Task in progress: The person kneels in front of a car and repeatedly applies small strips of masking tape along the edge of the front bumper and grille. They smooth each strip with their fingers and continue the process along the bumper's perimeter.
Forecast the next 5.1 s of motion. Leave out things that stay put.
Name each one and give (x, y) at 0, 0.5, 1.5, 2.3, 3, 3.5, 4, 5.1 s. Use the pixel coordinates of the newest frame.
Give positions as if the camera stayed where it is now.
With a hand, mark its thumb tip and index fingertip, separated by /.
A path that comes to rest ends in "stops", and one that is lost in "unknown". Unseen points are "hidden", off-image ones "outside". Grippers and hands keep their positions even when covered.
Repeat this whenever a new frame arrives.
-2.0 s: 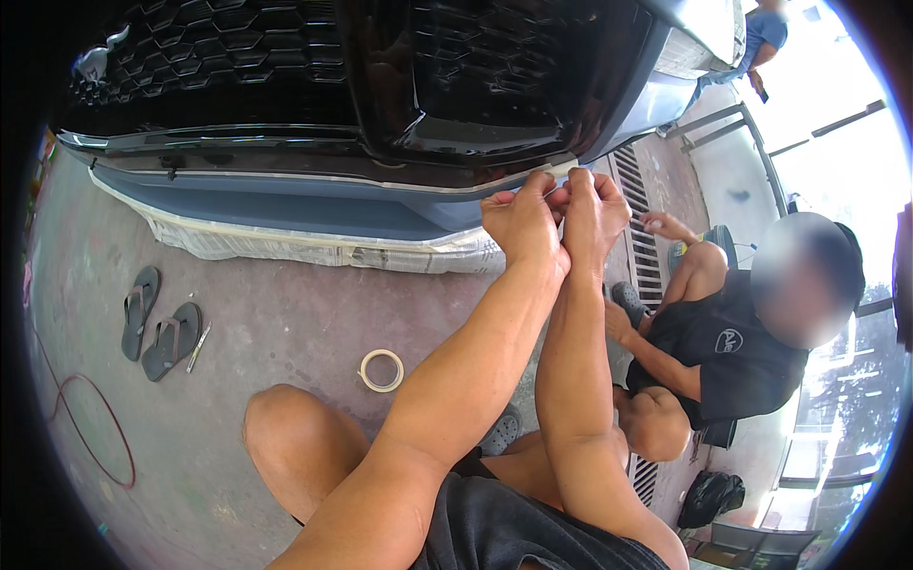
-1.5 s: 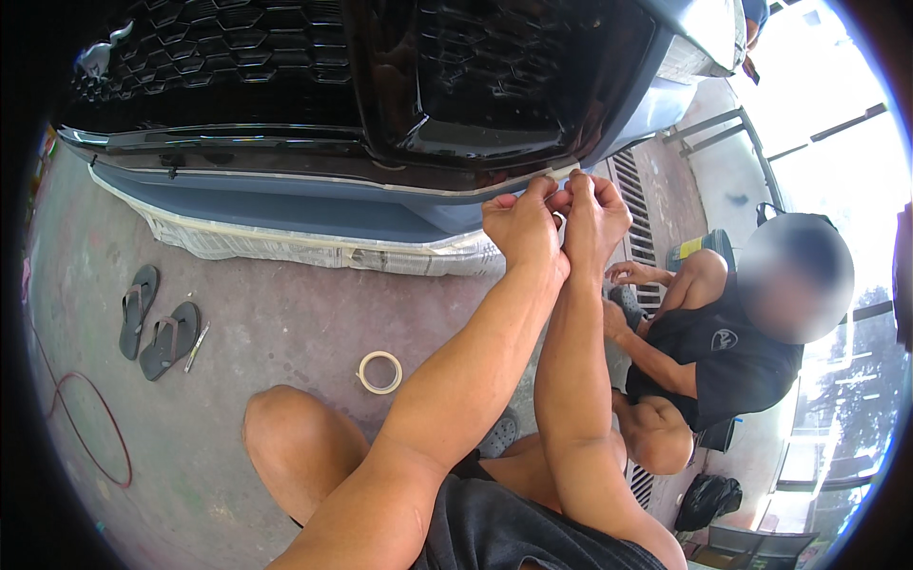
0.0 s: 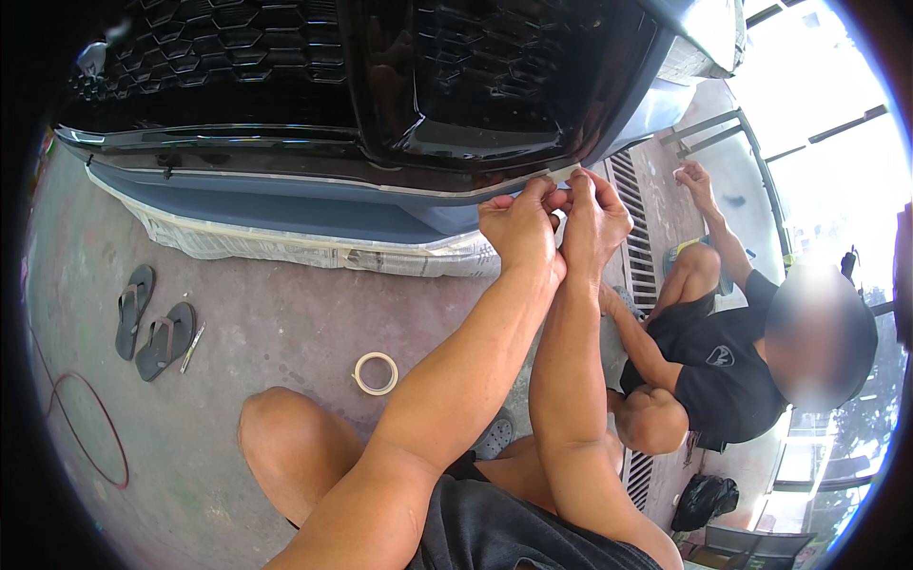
left hand: (545, 177)/(537, 182) (545, 177)/(537, 183) (550, 178)/(541, 181) (505, 191)/(491, 196) (548, 173)/(548, 162) (539, 157)/(533, 131) (503, 158)/(519, 135) (452, 138)/(464, 96)
right hand: (580, 172)/(573, 173) (581, 171)/(573, 176) (582, 169)/(572, 175) (575, 197)/(572, 176) (559, 199)/(562, 181) (565, 202)/(568, 186) (531, 207)/(551, 180) (516, 194)/(540, 160)

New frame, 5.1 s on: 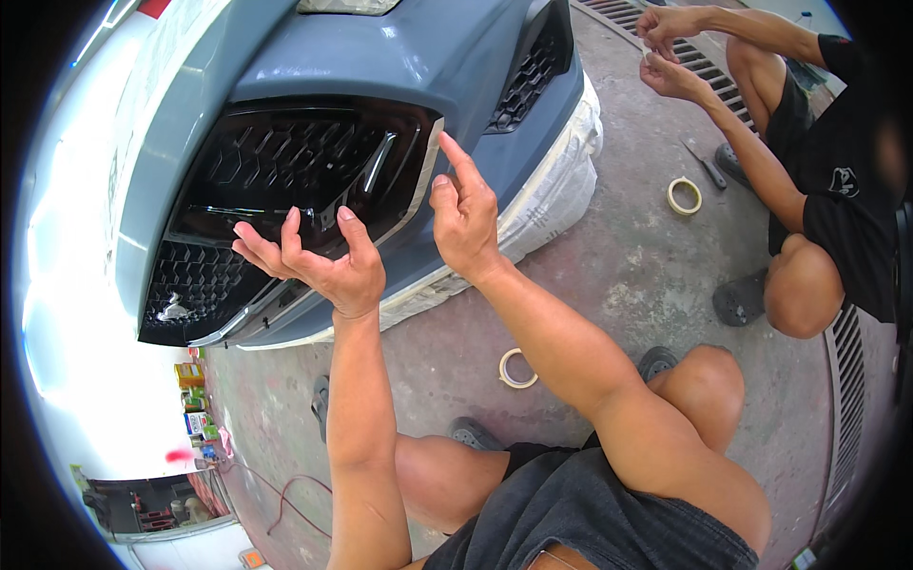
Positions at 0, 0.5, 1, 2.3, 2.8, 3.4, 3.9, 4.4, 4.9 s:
right hand: (445, 182)/(444, 137) (443, 166)/(441, 122) (449, 174)/(448, 128) (430, 197)/(440, 132) (440, 185)/(451, 119) (433, 186)/(446, 124) (432, 199)/(437, 142) (434, 186)/(448, 128) (435, 214)/(452, 163)

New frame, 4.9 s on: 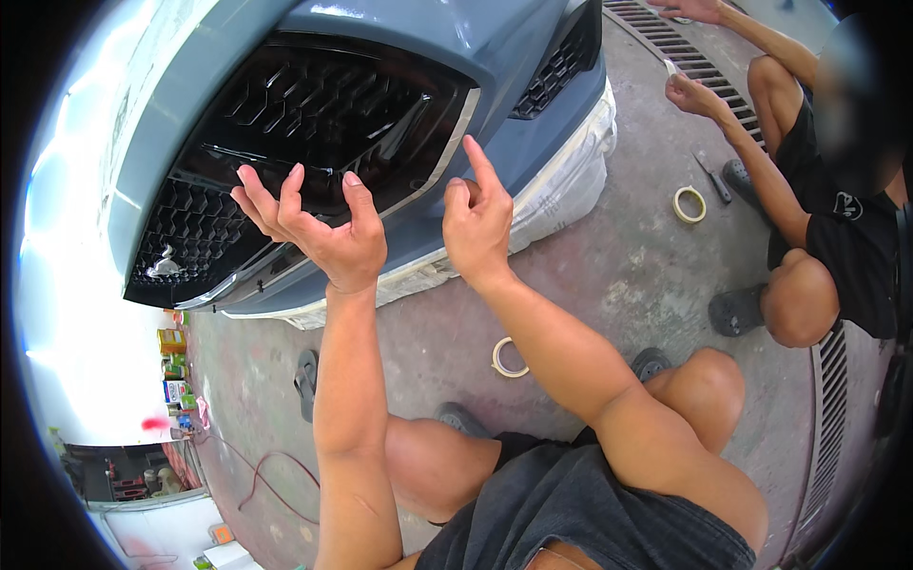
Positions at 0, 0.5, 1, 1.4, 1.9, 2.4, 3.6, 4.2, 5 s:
roll of masking tape: (509, 358) (509, 358) (499, 358) (496, 353) (438, 279) (449, 266) (484, 309) (479, 301) (474, 302)
strip of masking tape: hidden hidden hidden hidden hidden hidden (429, 288) (418, 284) (407, 281)
left hand: (348, 174)/(304, 162) (343, 172)/(295, 162) (460, 301)/(466, 293) (443, 295)/(445, 287) (385, 258)/(382, 236) (439, 271)/(437, 257) (434, 289)/(426, 288) (426, 281)/(412, 286) (415, 274)/(401, 284)
right hand: (457, 185)/(479, 137) (471, 171)/(474, 111) (501, 358)/(501, 348) (503, 359)/(491, 339) (468, 296)/(450, 231) (477, 288)/(449, 230) (449, 296)/(458, 298) (439, 284)/(448, 289) (430, 282)/(443, 284)

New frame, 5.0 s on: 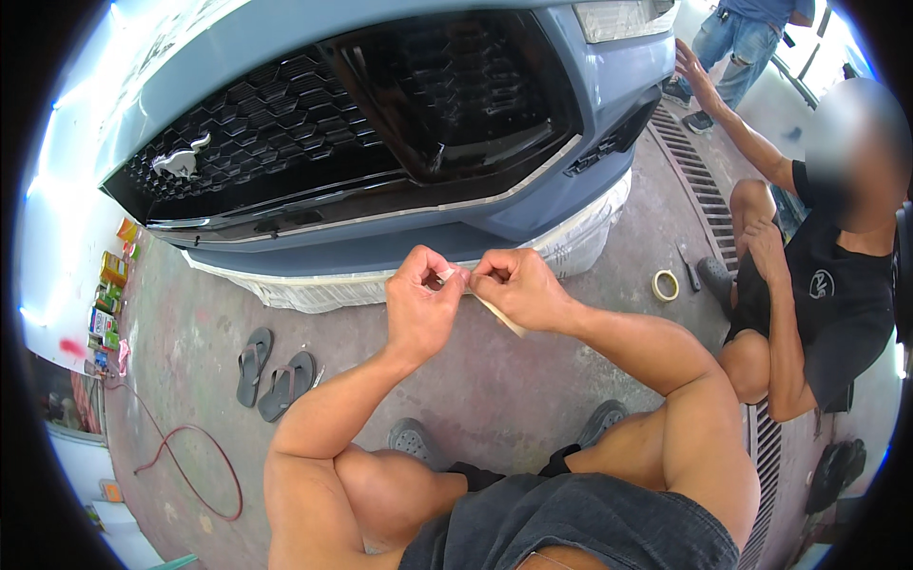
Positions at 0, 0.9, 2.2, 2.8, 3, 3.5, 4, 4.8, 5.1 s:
roll of masking tape: (499, 313) (499, 379) stops
strip of masking tape: (451, 275) (442, 214) (559, 144) (560, 138) (558, 135) (561, 131) (558, 119) stops
left hand: (462, 270)/(447, 275) (423, 220)/(421, 214) (562, 134)/(547, 111) (556, 125)/(539, 103) (552, 122)/(537, 100) (556, 116)/(537, 100) (553, 105)/(524, 88) stops
right hand: (474, 281)/(482, 288) (452, 307)/(451, 298) (566, 161)/(556, 163) (566, 154)/(557, 156) (562, 151)/(554, 152) (567, 146)/(557, 150) (568, 134)/(558, 140) stops

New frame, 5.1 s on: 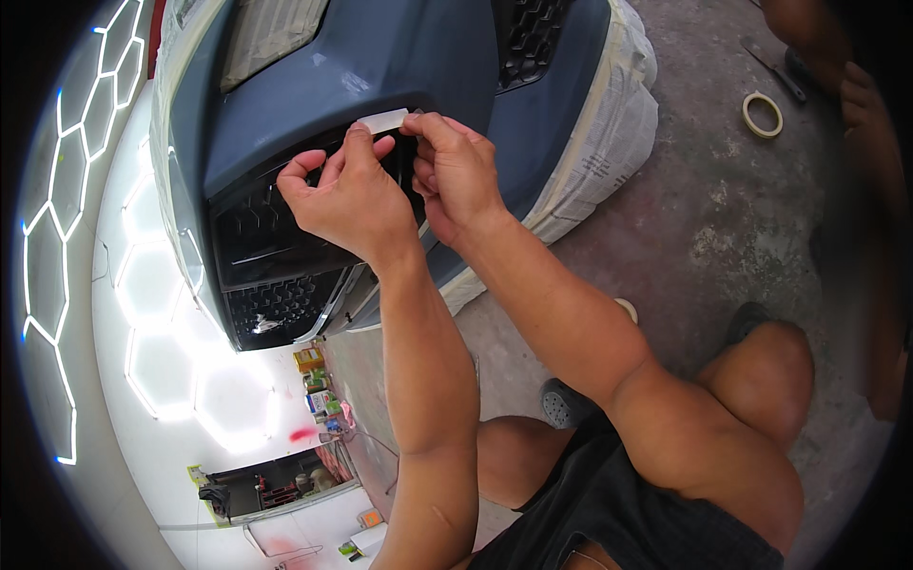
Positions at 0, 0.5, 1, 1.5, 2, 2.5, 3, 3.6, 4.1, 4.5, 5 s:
strip of masking tape: (382, 121) (382, 121) (387, 119) (389, 119) (392, 118) (403, 120) (389, 133) (390, 124) stops
left hand: (361, 123)/(323, 148) (359, 128)/(324, 142) (367, 124)/(329, 140) (369, 127)/(333, 143) (373, 125)/(334, 142) (360, 151)/(336, 159) (372, 148)/(377, 145) (375, 133)/(375, 133) (361, 133)/(366, 134) (375, 141)/(372, 140) (363, 132)/(369, 140)
right hand: (414, 115)/(409, 131) (415, 115)/(410, 129) (417, 114)/(413, 127) (421, 113)/(414, 128) (424, 103)/(413, 126) (418, 123)/(413, 132) (413, 136)/(409, 143) (416, 129)/(409, 140) stops

